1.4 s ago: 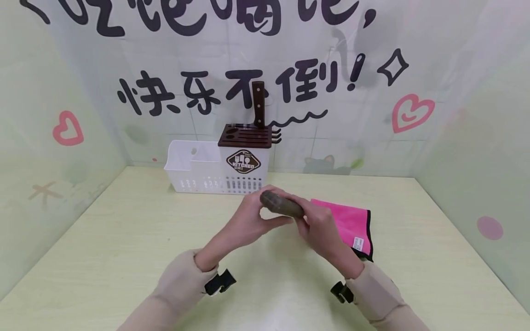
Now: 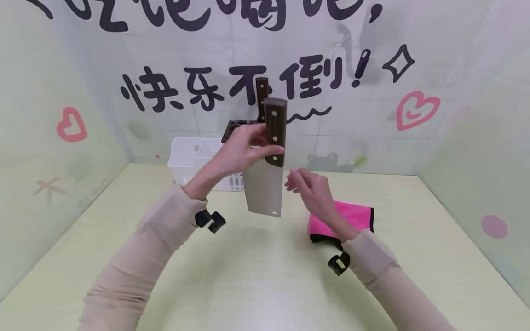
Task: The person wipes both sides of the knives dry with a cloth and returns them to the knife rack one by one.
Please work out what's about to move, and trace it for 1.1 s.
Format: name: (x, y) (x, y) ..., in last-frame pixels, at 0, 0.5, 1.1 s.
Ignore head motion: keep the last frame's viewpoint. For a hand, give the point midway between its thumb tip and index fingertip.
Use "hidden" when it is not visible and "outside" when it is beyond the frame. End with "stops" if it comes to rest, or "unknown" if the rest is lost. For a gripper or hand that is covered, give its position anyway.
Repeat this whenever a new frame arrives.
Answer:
cleaver with dark wooden handle: (267, 168) (248, 108) hidden
left hand: (274, 146) (253, 77) unknown
right hand: (281, 176) (282, 145) unknown

